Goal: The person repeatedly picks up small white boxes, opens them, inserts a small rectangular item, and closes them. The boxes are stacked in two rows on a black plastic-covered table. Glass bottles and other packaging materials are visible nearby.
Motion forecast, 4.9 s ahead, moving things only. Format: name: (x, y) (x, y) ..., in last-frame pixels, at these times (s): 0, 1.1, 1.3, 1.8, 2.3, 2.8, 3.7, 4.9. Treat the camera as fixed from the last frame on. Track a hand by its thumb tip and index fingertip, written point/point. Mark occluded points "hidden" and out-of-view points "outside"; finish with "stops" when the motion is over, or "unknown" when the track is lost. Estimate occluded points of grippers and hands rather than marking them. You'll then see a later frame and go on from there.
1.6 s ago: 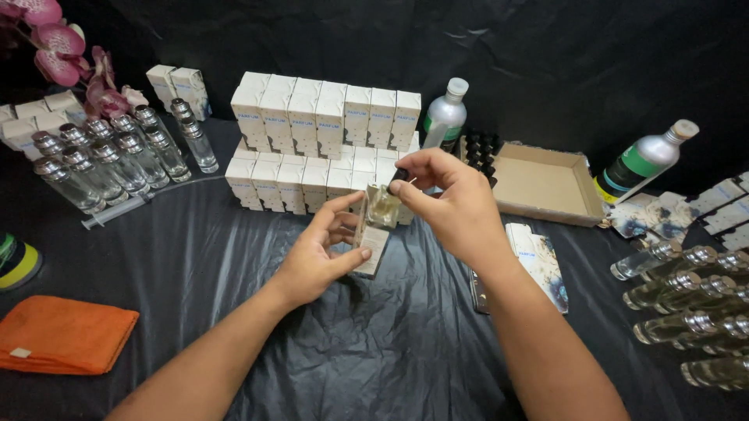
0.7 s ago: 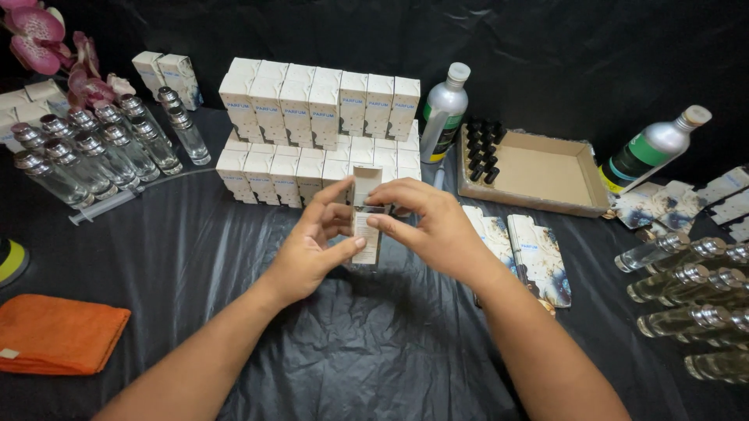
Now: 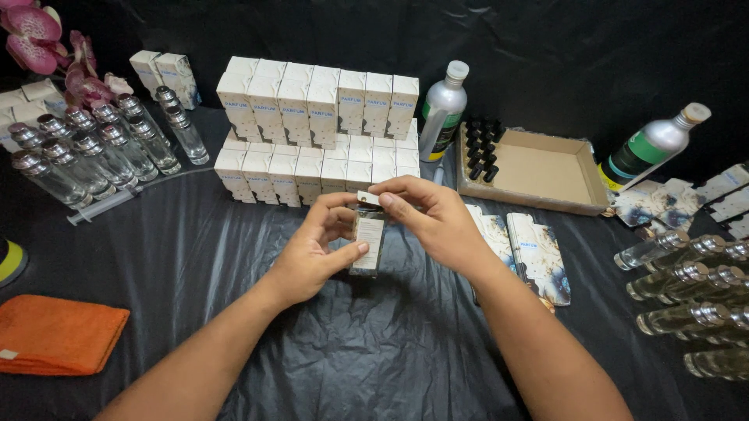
white patterned perfume box: (366, 239) (360, 228) (339, 208) (333, 202) (321, 193) (328, 196) (347, 183) (352, 126)
left hand: (364, 246)/(357, 200) (359, 239)/(355, 187) (341, 215)/(310, 158) (342, 209)/(313, 164) (309, 194)/(301, 175) (317, 197)/(310, 180) (335, 209)/(304, 185) (358, 139)/(367, 104)
right hand: (382, 195)/(372, 189) (374, 212)/(368, 194) (351, 242)/(369, 175) (354, 232)/(361, 196) (349, 232)/(350, 208) (361, 214)/(365, 203) (385, 186)/(382, 172) (445, 167)/(448, 148)

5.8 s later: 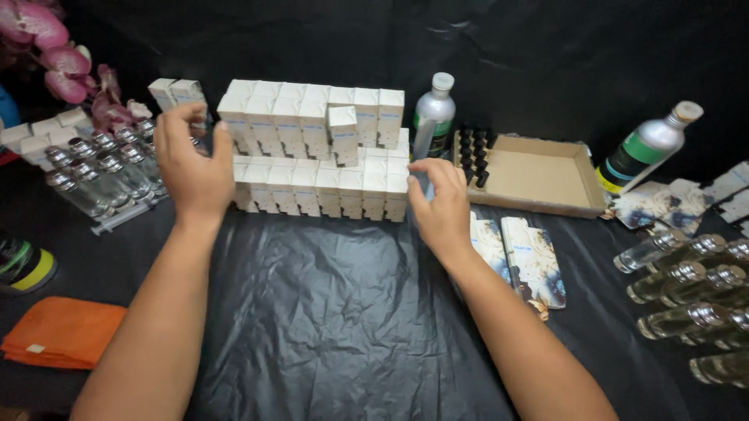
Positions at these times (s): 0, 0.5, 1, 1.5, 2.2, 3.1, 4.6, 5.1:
left hand: (223, 124)/(203, 109) (223, 133)/(208, 116) (244, 142)/(228, 127) (244, 139)/(229, 124) (179, 112)/(185, 101) (213, 97)/(229, 102) (218, 97)/(235, 101) (333, 140)/(315, 107)
right hand: (412, 178)/(409, 165) (362, 182)/(358, 169) (340, 171)/(338, 162) (341, 171)/(338, 159) (391, 141)/(403, 116) (363, 157)/(367, 133) (358, 153)/(364, 137) (413, 173)/(414, 157)

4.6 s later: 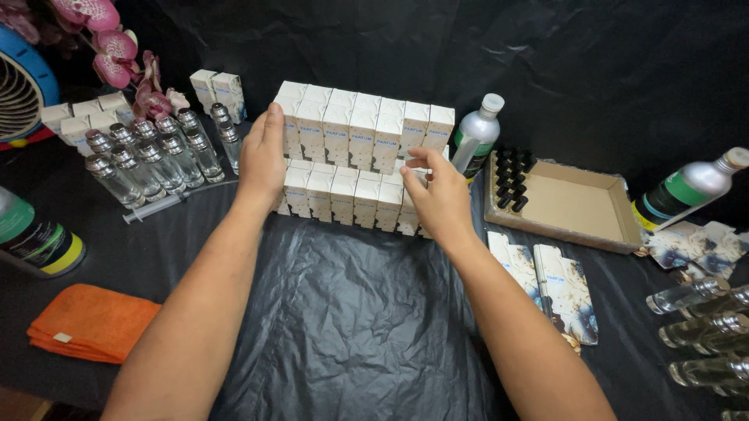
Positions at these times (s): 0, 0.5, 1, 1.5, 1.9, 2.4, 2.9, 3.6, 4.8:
white patterned perfume box: (566, 294) (566, 294) (566, 294) (566, 294) (583, 287) (604, 301) (639, 318) (460, 265) (456, 239)
left hand: (275, 103)/(284, 106) (386, 156)/(368, 121) (411, 156)/(392, 129) (404, 158)/(388, 124) (396, 240)/(393, 226) (406, 255)/(400, 246) (427, 262)/(424, 249) (414, 251)/(422, 227) (421, 257)/(421, 255)
right hand: (403, 169)/(409, 152) (455, 193)/(457, 177) (501, 229)/(500, 213) (528, 262)/(551, 246) (545, 284)/(568, 262) (564, 279)/(592, 239) (552, 226)/(560, 206) (431, 221)/(438, 213) (416, 234)/(418, 227)

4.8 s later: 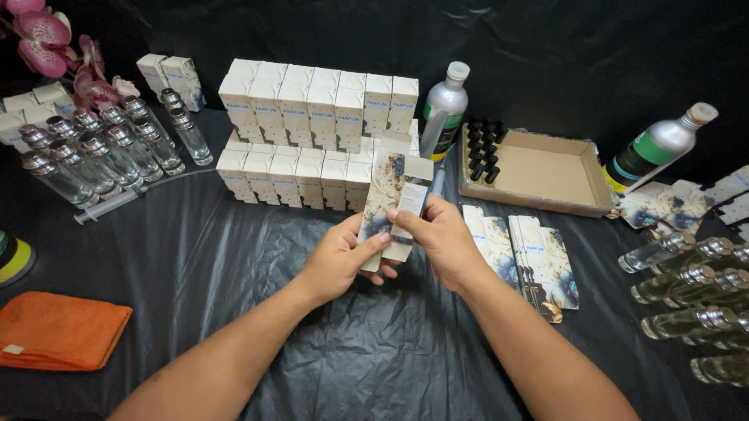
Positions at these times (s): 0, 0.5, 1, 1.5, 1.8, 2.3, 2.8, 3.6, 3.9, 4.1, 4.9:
white patterned perfume box: (394, 203) (411, 215) (402, 216) (402, 218) (404, 217) (415, 227) (415, 220) (403, 205) (378, 231) (374, 242) (398, 255)
left hand: (390, 235)/(391, 233) (398, 246)/(398, 245) (392, 235)/(392, 239) (389, 234)/(389, 235) (389, 233)/(389, 233) (396, 246)/(399, 242) (391, 238)/(394, 230) (355, 207)/(361, 189) (354, 208)/(365, 192) (347, 198)/(357, 182) (385, 262)/(388, 207)
right hand: (384, 212)/(387, 205) (415, 191)/(416, 185) (391, 211)/(391, 203) (379, 222)/(379, 214) (377, 230)/(377, 223) (406, 199)/(405, 194) (389, 219)/(389, 213) (419, 188)/(491, 137) (390, 243)/(374, 204) (387, 262)/(369, 211) (406, 222)/(420, 177)

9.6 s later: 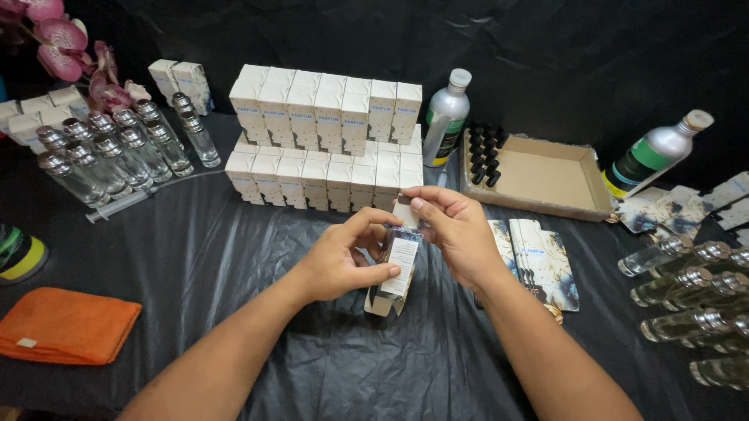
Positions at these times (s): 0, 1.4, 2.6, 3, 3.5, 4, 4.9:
white patterned perfume box: (397, 264) (387, 251) (385, 247) (385, 248) (383, 253) (377, 224) (389, 231)
left hand: (397, 272)/(399, 224) (389, 257)/(387, 211) (386, 253)/(386, 208) (385, 253)/(379, 206) (384, 250)/(382, 201) (373, 217)/(365, 180) (385, 244)/(373, 190)
right hand: (413, 203)/(407, 192) (406, 206)/(407, 174) (413, 201)/(421, 168) (405, 203)/(396, 196) (403, 212)/(394, 207) (380, 248)/(388, 195) (395, 220)/(419, 175)

